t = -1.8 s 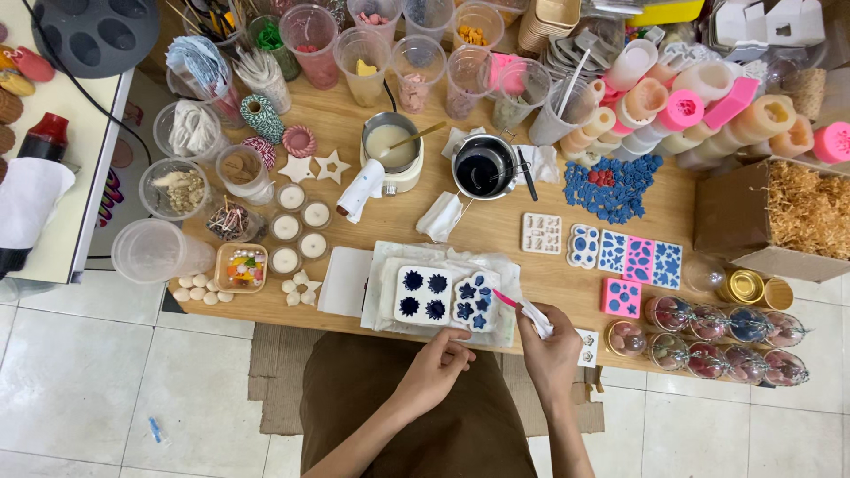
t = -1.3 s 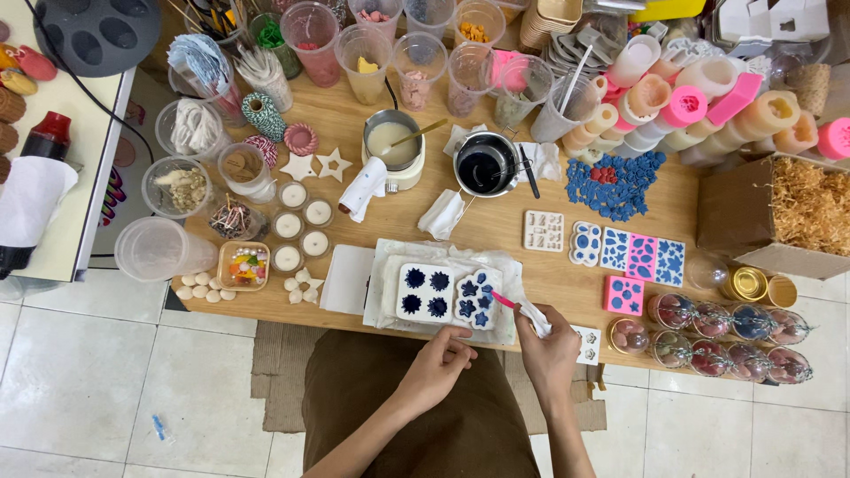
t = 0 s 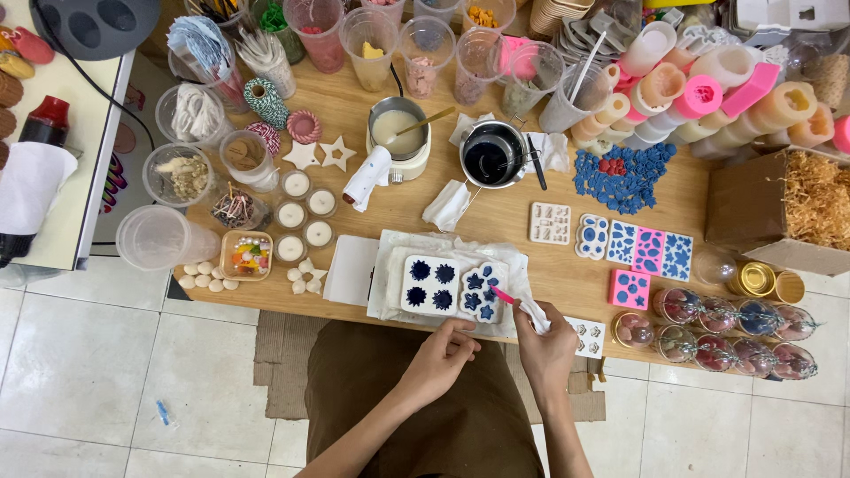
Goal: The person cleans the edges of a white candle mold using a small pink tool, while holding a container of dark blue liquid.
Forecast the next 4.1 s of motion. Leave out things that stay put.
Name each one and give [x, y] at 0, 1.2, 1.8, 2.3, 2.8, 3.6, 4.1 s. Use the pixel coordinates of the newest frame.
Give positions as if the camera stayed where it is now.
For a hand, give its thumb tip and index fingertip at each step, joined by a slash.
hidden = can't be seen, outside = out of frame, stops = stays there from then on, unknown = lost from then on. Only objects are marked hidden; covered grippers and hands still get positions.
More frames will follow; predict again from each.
small pink tool with white tissue: [522, 305] [530, 187] [520, 186] [528, 182] [558, 268] [521, 306] [519, 303]
right hand: [519, 303]/[526, 306] [531, 198]/[532, 182] [535, 194]/[519, 176] [546, 197]/[532, 179] [553, 271]/[554, 262] [520, 314]/[528, 303] [519, 312]/[527, 302]

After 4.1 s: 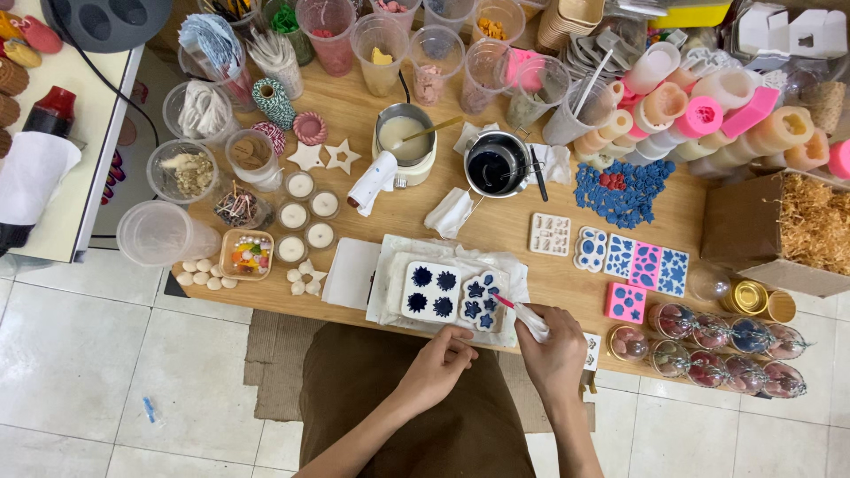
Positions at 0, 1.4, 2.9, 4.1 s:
small pink tool with white tissue: [522, 311] [523, 318] [543, 195] [560, 202]
right hand: [522, 319]/[530, 309] [522, 325]/[528, 313] [556, 206]/[544, 190] [557, 203]/[561, 206]

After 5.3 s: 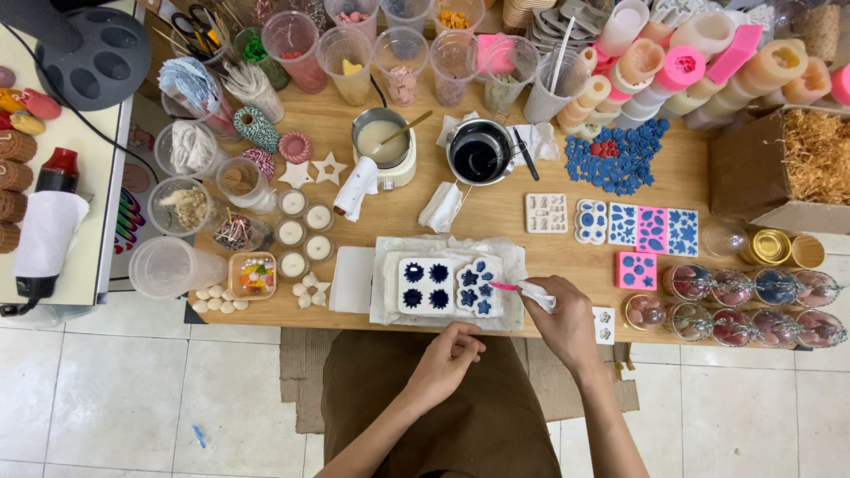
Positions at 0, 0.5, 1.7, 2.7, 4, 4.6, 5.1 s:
small pink tool with white tissue: [526, 289] [527, 296] [525, 306] [514, 312] [502, 297] [538, 284] [508, 297]
right hand: [524, 295]/[526, 283] [525, 300]/[530, 290] [522, 309]/[529, 304] [511, 312]/[520, 315] [498, 297]/[507, 293] [530, 288]/[531, 289] [506, 300]/[511, 295]

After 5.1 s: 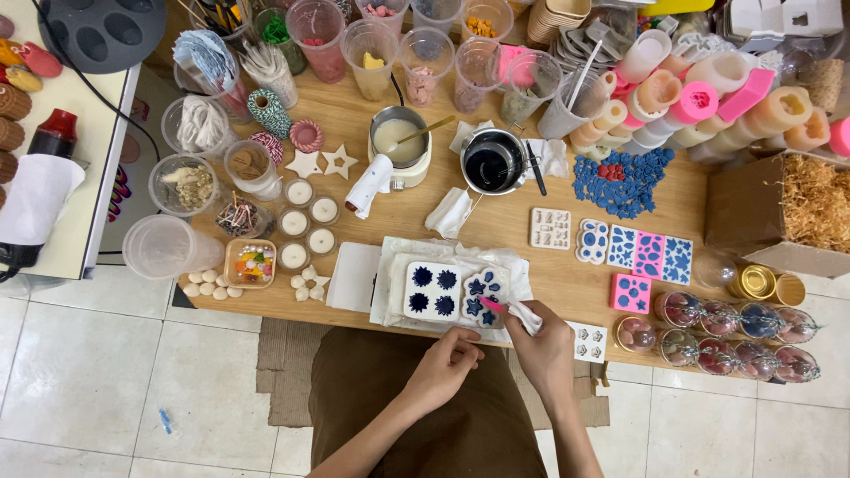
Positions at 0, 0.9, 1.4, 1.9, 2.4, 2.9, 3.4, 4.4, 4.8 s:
small pink tool with white tissue: [513, 311] [492, 303] [483, 307] [487, 310] [484, 310] [481, 311] [490, 310] [528, 201] [531, 197]
left hand: [474, 352]/[477, 340] [473, 352]/[477, 341] [471, 352]/[473, 341] [470, 352]/[472, 340] [470, 352]/[472, 340] [469, 353]/[472, 341] [470, 353]/[473, 341] [460, 357]/[462, 351] [461, 356]/[462, 346]
right hand: [511, 313]/[516, 309] [489, 308]/[495, 300] [481, 309]/[489, 302] [483, 313]/[493, 305] [482, 313]/[490, 308] [478, 313]/[485, 307] [486, 314]/[490, 308] [537, 214]/[530, 190] [543, 206]/[528, 187]

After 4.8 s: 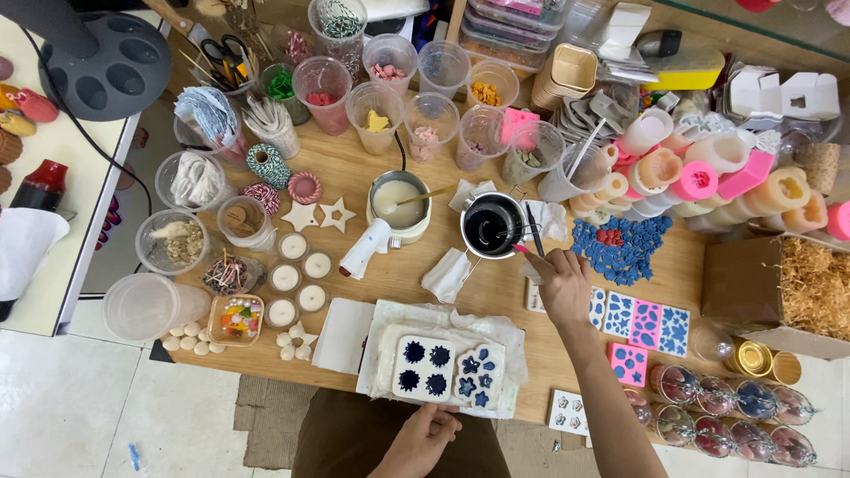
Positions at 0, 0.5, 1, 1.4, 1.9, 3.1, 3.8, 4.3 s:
small pink tool with white tissue: [530, 262] [554, 264] [582, 360] [568, 277] [541, 241] [540, 237] [524, 241] [536, 353]
right hand: [542, 272]/[528, 251] [555, 275]/[555, 257] [583, 354]/[580, 370] [561, 280]/[568, 288] [532, 247]/[547, 265] [534, 246]/[552, 241] [525, 242]/[533, 234] [532, 362]/[533, 359]

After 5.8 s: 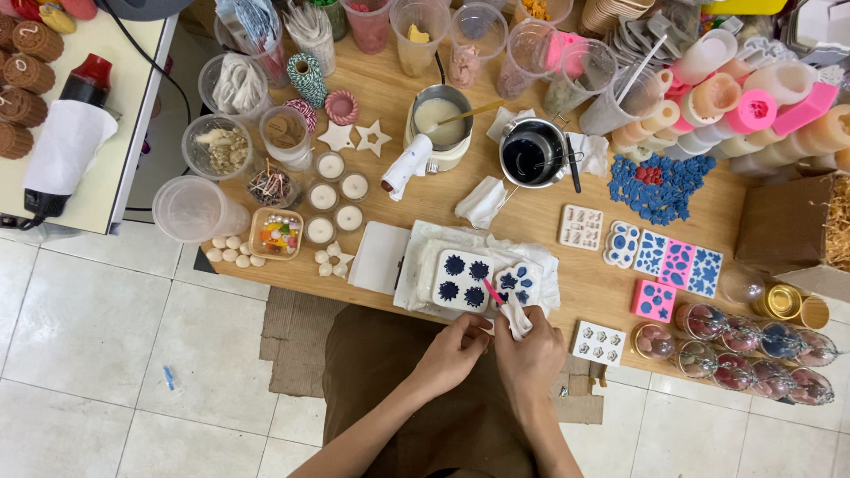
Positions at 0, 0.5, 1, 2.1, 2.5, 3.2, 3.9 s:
small pink tool with white tissue: [505, 304] [504, 305] [501, 306] [565, 191] [574, 190] [566, 293] [493, 310]
left hand: [485, 337]/[487, 327] [485, 338]/[487, 327] [485, 339]/[487, 328] [479, 339]/[484, 335] [475, 344]/[477, 338] [471, 333]/[474, 329] [461, 330]/[466, 328]
right hand: [502, 315]/[517, 319] [499, 316]/[514, 317] [499, 315]/[509, 320] [575, 204]/[569, 184] [587, 201]/[580, 184] [562, 302]/[563, 292] [495, 318]/[501, 304]

